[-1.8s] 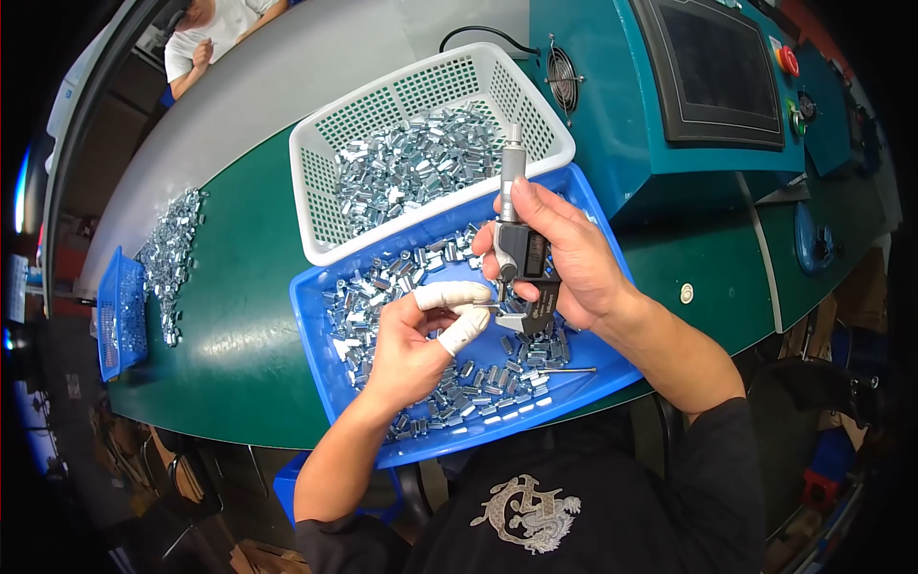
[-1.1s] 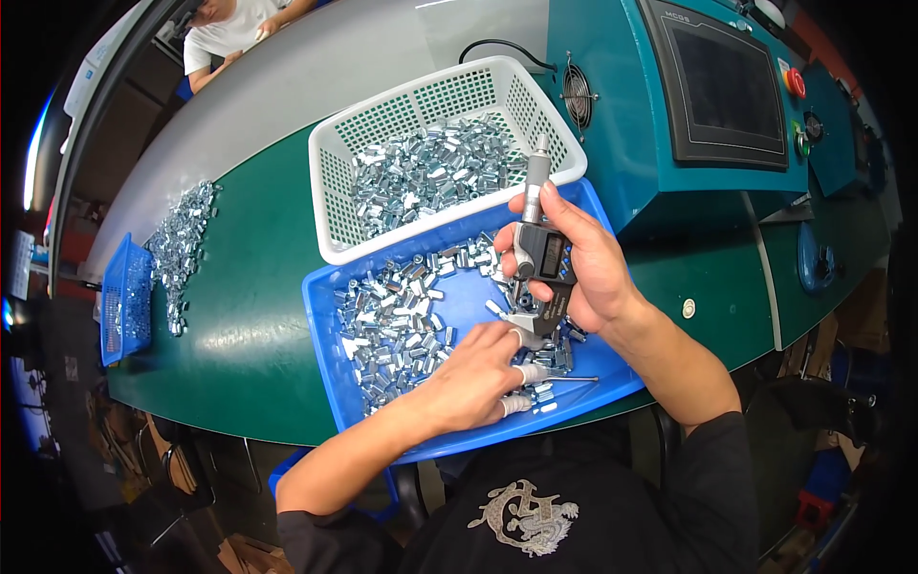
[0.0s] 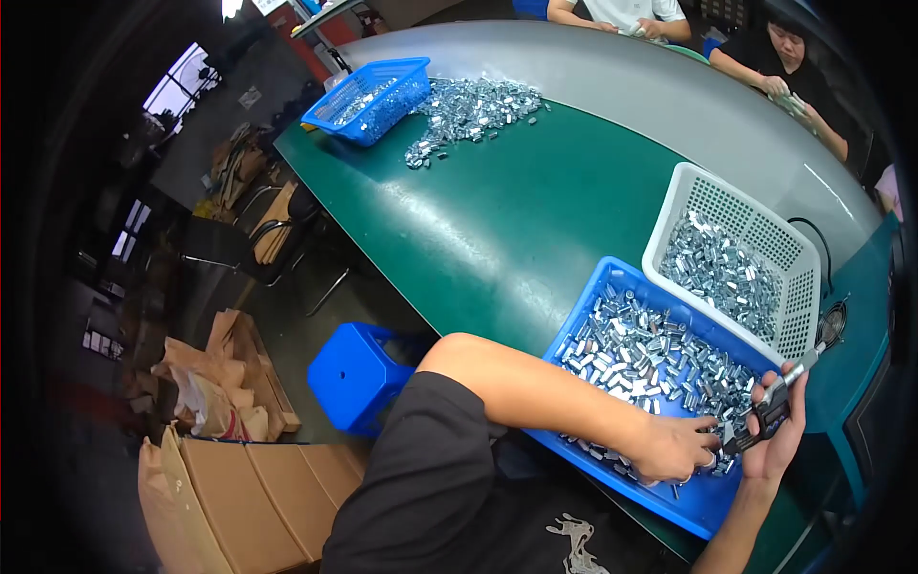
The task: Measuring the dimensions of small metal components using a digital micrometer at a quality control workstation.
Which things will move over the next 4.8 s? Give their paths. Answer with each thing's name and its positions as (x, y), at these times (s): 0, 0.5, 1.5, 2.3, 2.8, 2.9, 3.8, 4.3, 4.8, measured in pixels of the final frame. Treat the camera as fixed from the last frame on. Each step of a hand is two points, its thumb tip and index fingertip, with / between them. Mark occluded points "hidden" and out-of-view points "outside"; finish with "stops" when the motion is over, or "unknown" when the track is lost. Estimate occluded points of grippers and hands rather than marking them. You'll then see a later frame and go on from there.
digital micrometer: (770, 409) (764, 387) (756, 384) (763, 391) stops
thin metal rod: (685, 455) (688, 424) (697, 496) stops
left hand: (659, 478)/(670, 474) (667, 406)/(690, 407) (673, 480)/(682, 473) (607, 452)/(639, 464) (645, 409)/(672, 412) (645, 408)/(671, 404) (646, 404)/(663, 402) (598, 434)/(618, 420) (657, 407)/(660, 399)
right hand: (806, 377)/(789, 361) (805, 356)/(778, 339) (798, 355)/(770, 346) (802, 362)/(777, 346) (801, 364)/(776, 352) stops

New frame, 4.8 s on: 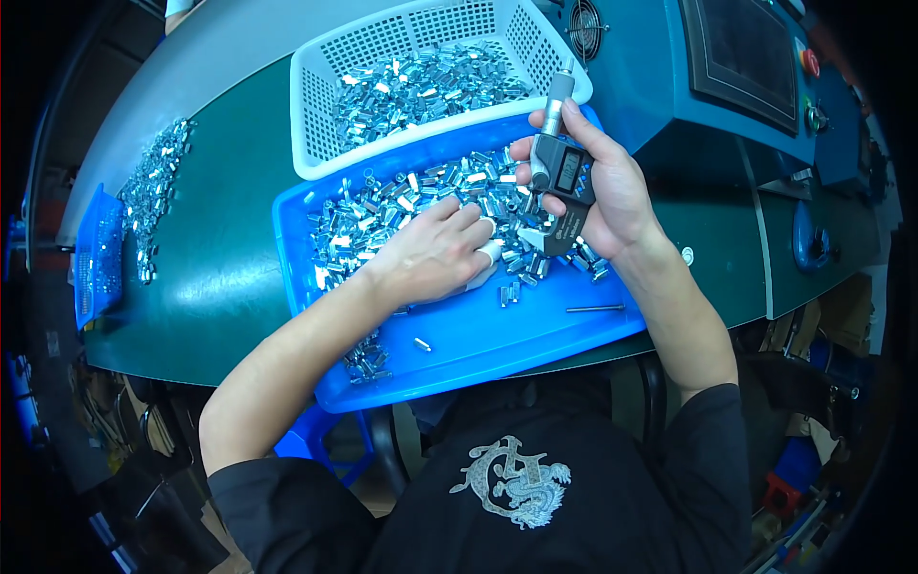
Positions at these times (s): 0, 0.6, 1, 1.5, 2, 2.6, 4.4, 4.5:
digital micrometer: (559, 169) (562, 171) (555, 165) (527, 126) (529, 133) (524, 138) (532, 138) (532, 138)
small silver metal sleeve: hidden (497, 192) (497, 198) (479, 182) (476, 190) (471, 192) (479, 192) (479, 192)
left hand: (473, 268)/(469, 258) (508, 210)/(504, 185) (493, 208)/(487, 183) (462, 187)/(467, 159) (470, 200)/(477, 176) (467, 205)/(472, 183) (475, 203)/(477, 177) (475, 203)/(477, 177)
right hand: (578, 101)/(535, 119) (595, 100)/(540, 118) (596, 86)/(528, 107) (570, 36)/(487, 58) (555, 54)/(501, 74) (545, 59)/(498, 83) (558, 63)/(515, 90) (557, 63)/(515, 90)

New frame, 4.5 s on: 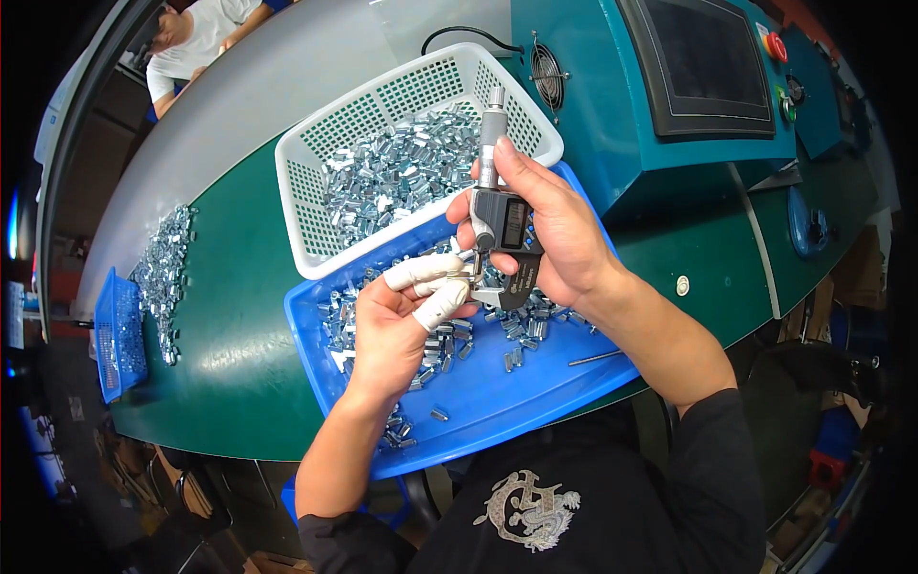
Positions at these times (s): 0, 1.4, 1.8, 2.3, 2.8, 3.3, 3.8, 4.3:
left hand: (459, 289)/(459, 262) (447, 281)/(442, 259) (456, 308)/(444, 283) (465, 293)/(454, 273) (460, 287)/(461, 263) unknown

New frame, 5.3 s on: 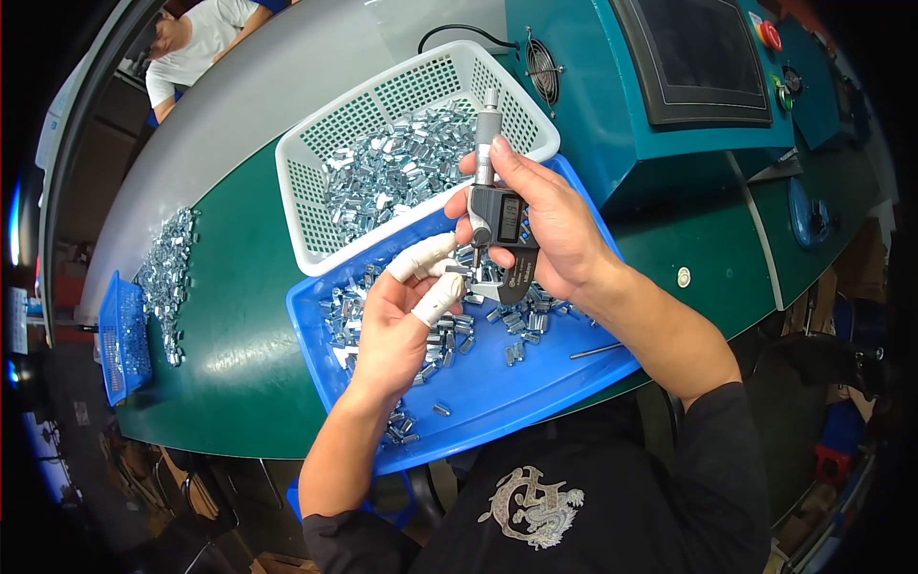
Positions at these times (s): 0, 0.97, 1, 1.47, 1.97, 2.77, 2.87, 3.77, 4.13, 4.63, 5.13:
left hand: (454, 277)/(456, 251) (459, 284)/(459, 259) (458, 284)/(458, 259) (376, 233)/(342, 199) (489, 327)/(477, 314) (457, 283)/(457, 257) (459, 282)/(459, 257) (460, 284)/(459, 262) (376, 247)/(338, 209) (437, 304)/(438, 287) (458, 291)/(458, 270)

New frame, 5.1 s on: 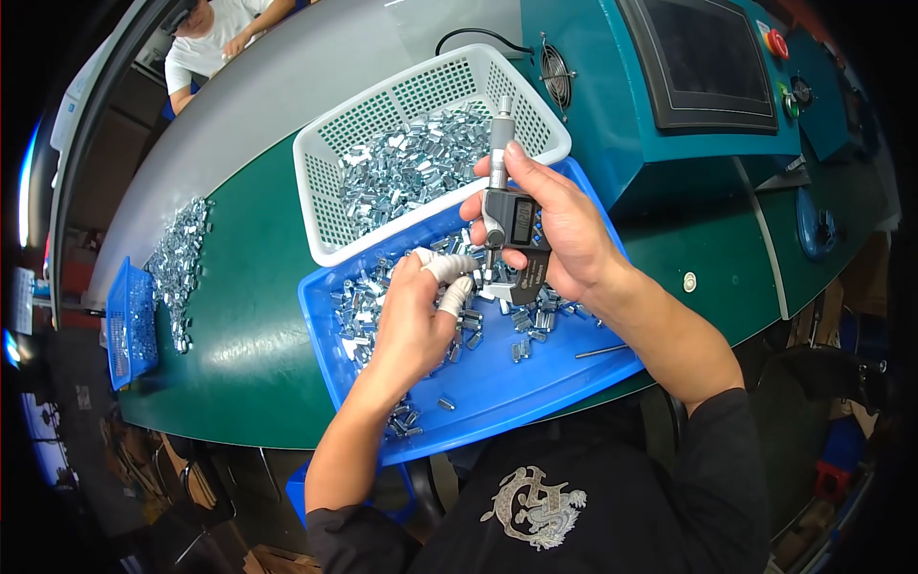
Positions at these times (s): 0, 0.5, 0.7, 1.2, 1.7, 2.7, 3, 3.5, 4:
small silver metal sleeve: hidden hidden hidden hidden hidden hidden hidden (446, 269) (469, 279)
left hand: (465, 288)/(466, 267) (463, 281)/(465, 257) (465, 281)/(467, 258) (466, 279)/(468, 257) (472, 284)/(476, 259) (399, 241)/(374, 209) (422, 286)/(420, 258) (444, 280)/(438, 264) (466, 292)/(465, 263)

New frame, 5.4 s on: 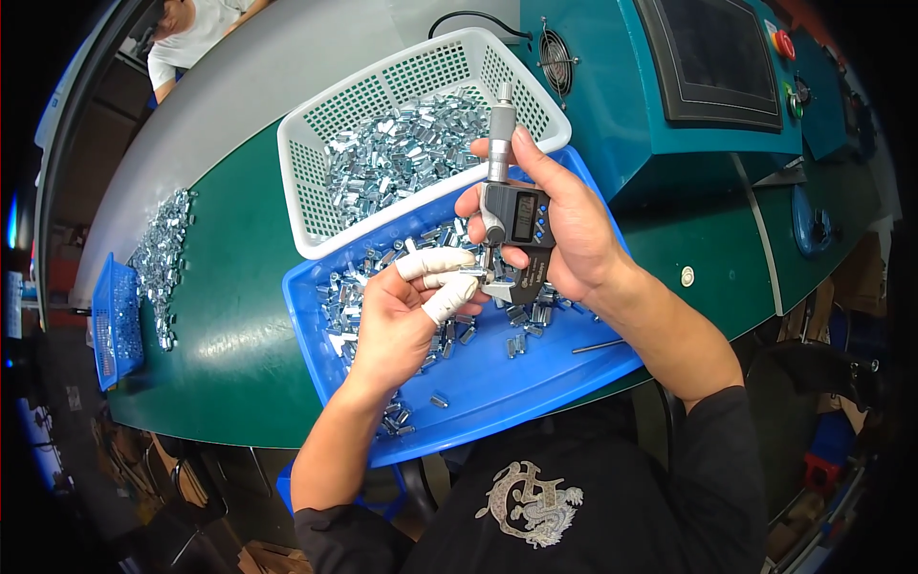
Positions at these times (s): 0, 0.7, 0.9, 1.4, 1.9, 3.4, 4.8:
small silver metal sleeve: (475, 273) (435, 253) (464, 265) (469, 275) (473, 277) hidden hidden
left hand: (468, 282)/(471, 260) (433, 268)/(430, 243) (449, 276)/(449, 252) (463, 287)/(465, 262) (465, 288)/(468, 261) (378, 225)/(351, 191) (461, 280)/(462, 255)

